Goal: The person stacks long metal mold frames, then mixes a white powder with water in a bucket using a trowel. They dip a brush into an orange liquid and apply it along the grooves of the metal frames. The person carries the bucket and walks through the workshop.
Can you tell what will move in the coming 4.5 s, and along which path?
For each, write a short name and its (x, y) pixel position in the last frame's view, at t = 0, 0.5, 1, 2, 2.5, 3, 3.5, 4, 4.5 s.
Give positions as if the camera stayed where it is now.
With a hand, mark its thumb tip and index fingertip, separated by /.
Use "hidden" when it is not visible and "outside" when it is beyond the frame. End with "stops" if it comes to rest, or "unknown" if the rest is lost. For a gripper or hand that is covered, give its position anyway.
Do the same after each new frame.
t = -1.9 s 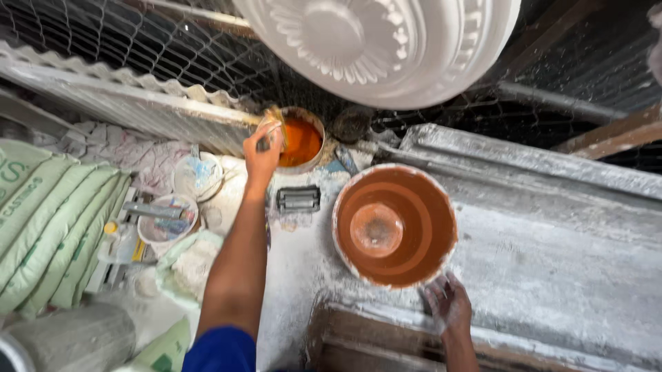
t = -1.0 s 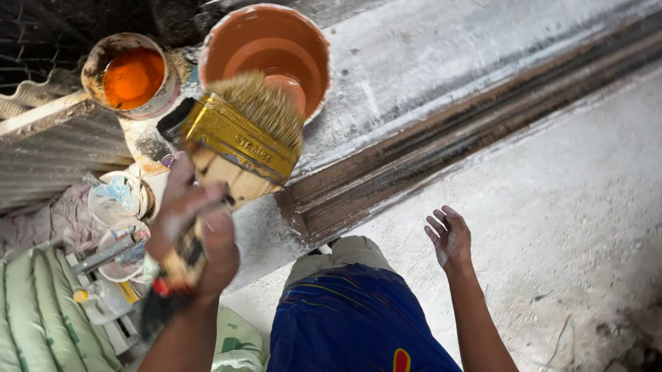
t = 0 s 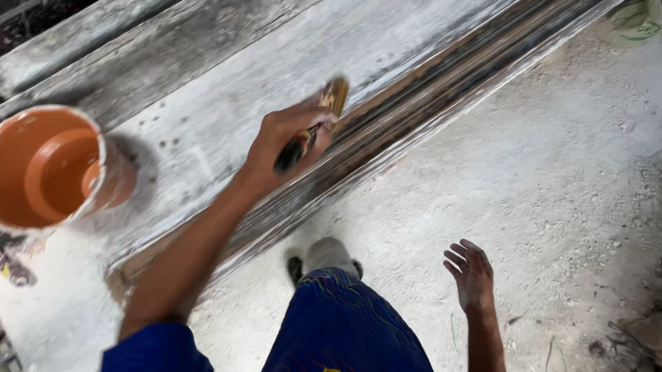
wide paintbrush with gold ferrule: (319, 119) outside outside outside outside outside outside outside outside
left hand: (331, 126)/(338, 110) outside outside outside outside outside outside outside outside
right hand: (472, 249)/(463, 240) (550, 163)/(530, 162) (605, 75)/(577, 81) (655, 17)/(637, 22) (645, 9)/(625, 17) (661, 14)/(644, 24) outside/(644, 21) outside/(654, 11) (618, 47)/(598, 54)

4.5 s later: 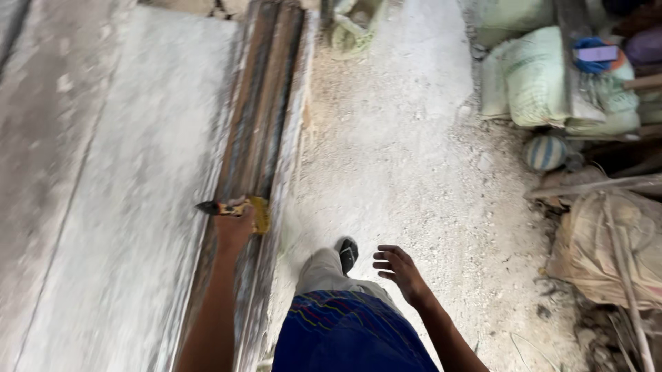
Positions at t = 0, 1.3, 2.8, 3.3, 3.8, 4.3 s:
wide paintbrush with gold ferrule: (241, 211) outside outside outside outside outside
left hand: (251, 207)/(246, 201) outside outside outside outside outside
right hand: (389, 252)/(378, 249) outside outside outside outside outside

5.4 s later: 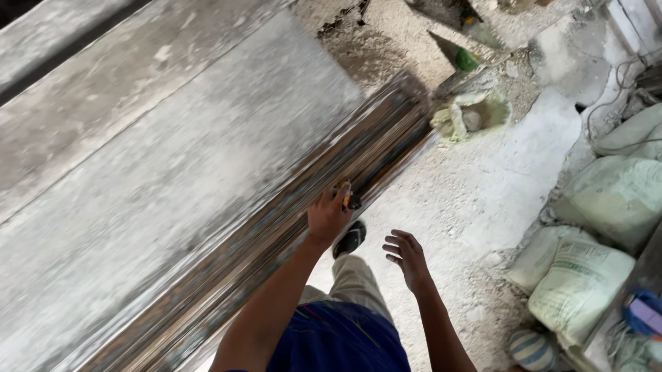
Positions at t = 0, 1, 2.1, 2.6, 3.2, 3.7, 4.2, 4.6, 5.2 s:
wide paintbrush with gold ferrule: (348, 196) (405, 133) (293, 257) (146, 359) outside outside outside outside outside
left hand: (345, 207)/(347, 186) (410, 130)/(414, 114) (289, 258)/(292, 241) (142, 355)/(141, 339) outside outside outside outside outside
right hand: (399, 239)/(392, 233) (451, 222)/(442, 220) (397, 195)/(392, 191) (253, 274)/(251, 271) (114, 355)/(108, 356) outside outside outside outside

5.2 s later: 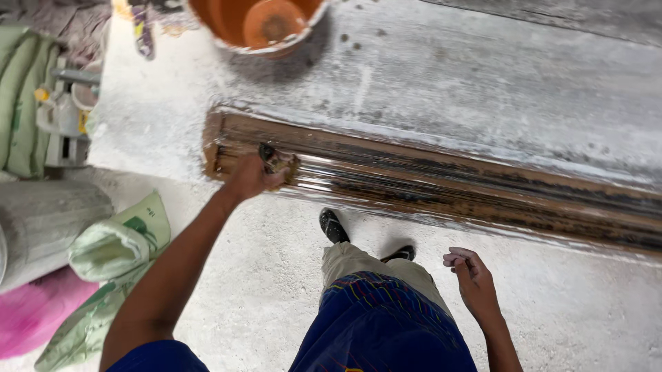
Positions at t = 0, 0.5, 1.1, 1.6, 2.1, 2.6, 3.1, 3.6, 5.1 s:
wide paintbrush with gold ferrule: (277, 163) (426, 188) (627, 224) outside outside outside outside outside (528, 207)
left hand: (288, 172)/(283, 161) (435, 196)/(427, 191) (639, 232)/(617, 231) outside outside outside outside outside (528, 217)/(512, 209)
right hand: (457, 259)/(450, 251) (518, 308)/(509, 298) outside outside outside outside outside outside (622, 270)/(605, 264)

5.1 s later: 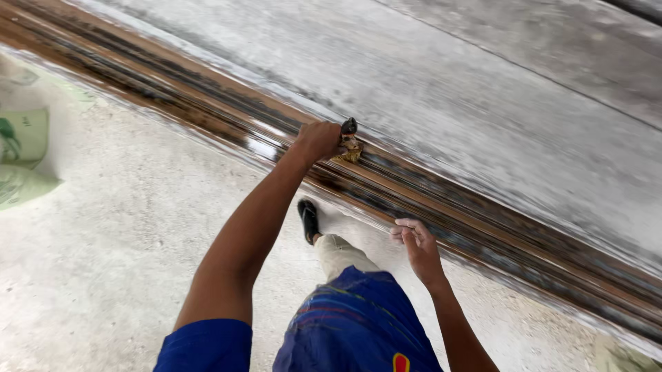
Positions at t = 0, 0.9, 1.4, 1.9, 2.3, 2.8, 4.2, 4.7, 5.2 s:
wide paintbrush with gold ferrule: (350, 143) (211, 58) (138, 22) outside outside (90, 4) (204, 65) (293, 113) (414, 175)
left hand: (345, 152)/(335, 140) (199, 71)/(195, 59) (129, 29)/(133, 16) outside outside outside (205, 65)/(212, 54) (290, 107)/(304, 100) (409, 172)/(425, 166)
right hand: (403, 229)/(397, 223) (271, 116)/(276, 117) (239, 109)/(246, 110) (237, 108)/(244, 107) (237, 111)/(244, 110) (236, 109)/(242, 108) (245, 123)/(252, 126) (302, 201)/(305, 198) (408, 325)/(410, 315)

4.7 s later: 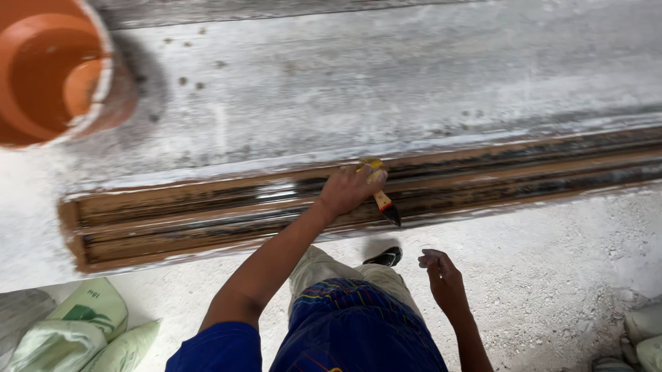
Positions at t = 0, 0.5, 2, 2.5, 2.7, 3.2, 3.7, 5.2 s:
wide paintbrush with gold ferrule: (379, 190) (504, 175) outside outside outside outside outside (487, 180)
left hand: (369, 185)/(385, 173) (497, 175)/(511, 163) outside outside outside outside outside (486, 189)/(486, 168)
right hand: (430, 260)/(424, 253) (577, 301)/(569, 291) outside outside outside outside outside (598, 213)/(586, 214)

